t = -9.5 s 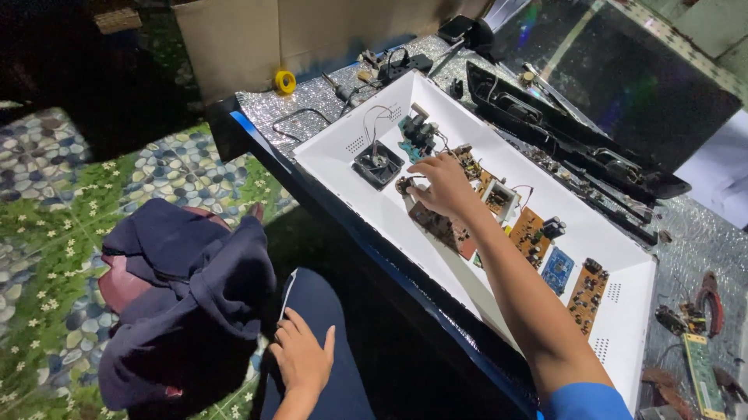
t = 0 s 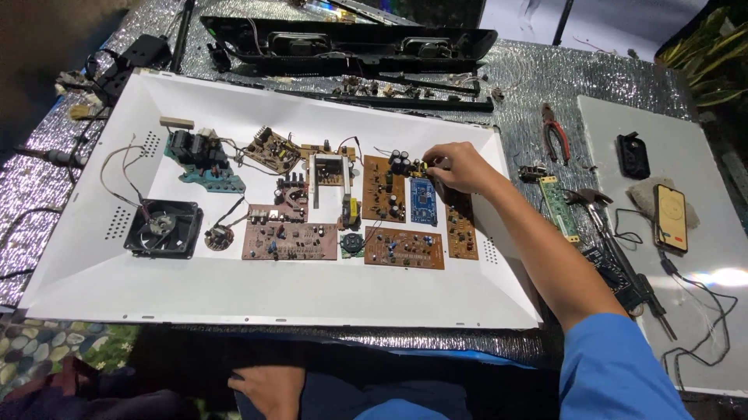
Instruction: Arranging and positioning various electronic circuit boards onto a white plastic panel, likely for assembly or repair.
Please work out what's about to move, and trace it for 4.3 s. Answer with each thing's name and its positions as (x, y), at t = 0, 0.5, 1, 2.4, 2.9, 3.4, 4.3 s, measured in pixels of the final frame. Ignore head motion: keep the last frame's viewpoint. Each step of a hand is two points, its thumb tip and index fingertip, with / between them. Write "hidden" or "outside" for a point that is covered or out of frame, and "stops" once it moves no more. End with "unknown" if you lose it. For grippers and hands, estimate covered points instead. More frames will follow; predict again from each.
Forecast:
right hand: (429, 171)/(425, 161) (408, 143)/(403, 134) (430, 177)/(426, 168) (418, 165)/(415, 156) (409, 154)/(404, 151) (414, 155)/(411, 152) (415, 159)/(412, 158)

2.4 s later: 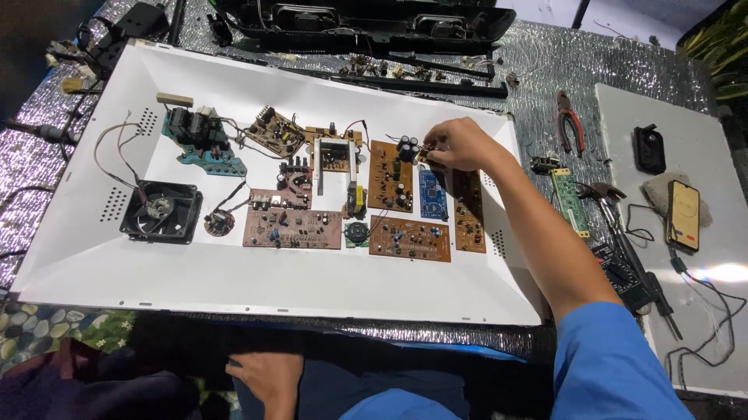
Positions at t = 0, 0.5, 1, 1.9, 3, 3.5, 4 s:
left hand: (287, 338)/(253, 332) (285, 340)/(255, 338) (283, 343)/(257, 344) (287, 343)/(257, 342) (287, 343)/(255, 341) (287, 342)/(262, 344) (289, 346)/(250, 351)
right hand: (429, 153)/(426, 143) (419, 141)/(415, 138) (425, 141)/(422, 139) (426, 146)/(423, 145) (421, 153)/(419, 148) (438, 162)/(432, 145) (442, 159)/(426, 136)

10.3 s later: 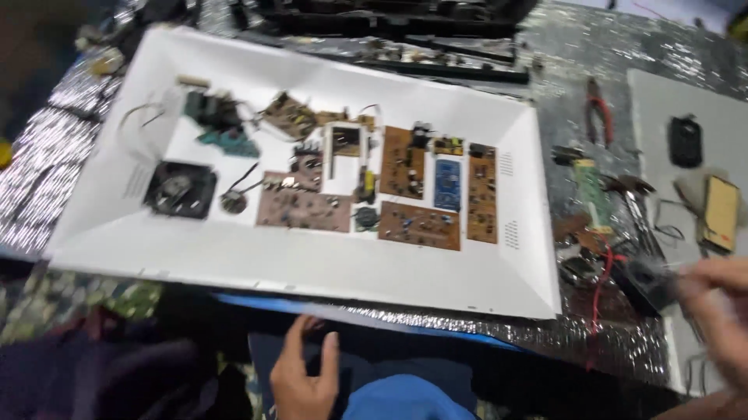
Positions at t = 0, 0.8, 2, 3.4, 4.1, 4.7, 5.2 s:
thin wire with small white connector: (666, 278) (371, 350) (593, 216) (348, 137) (319, 110) (404, 85) (427, 126)
left hand: (331, 337)/(308, 313) (389, 376)/(383, 388) (357, 354)/(352, 362) (300, 330)/(266, 325) stops
right hand: (684, 288)/(686, 277) (388, 367)/(387, 364) (602, 221)/(601, 211) (353, 145)/(356, 145) (320, 112)/(321, 111) (411, 84)/(404, 85) (433, 126)/(430, 127)

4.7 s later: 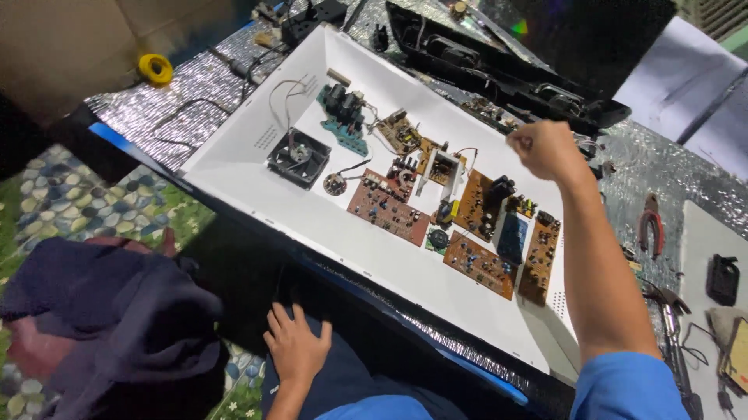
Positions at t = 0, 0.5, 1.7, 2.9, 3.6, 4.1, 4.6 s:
thin wire with small white connector: (508, 140) (512, 180) (515, 180) (414, 163) (469, 154) (444, 214) (464, 158)
left hand: (325, 321)/(294, 306) (326, 322)/(294, 306) (326, 323)/(294, 306) (326, 322)/(295, 306) (306, 323)/(297, 305) (434, 277)/(411, 234) (427, 291)/(419, 314)
right hand: (517, 141)/(507, 141) (518, 182)/(513, 182) (520, 183)/(514, 178) (418, 169)/(415, 164) (479, 157)/(473, 155) (455, 219)/(441, 205) (474, 156)/(464, 152)

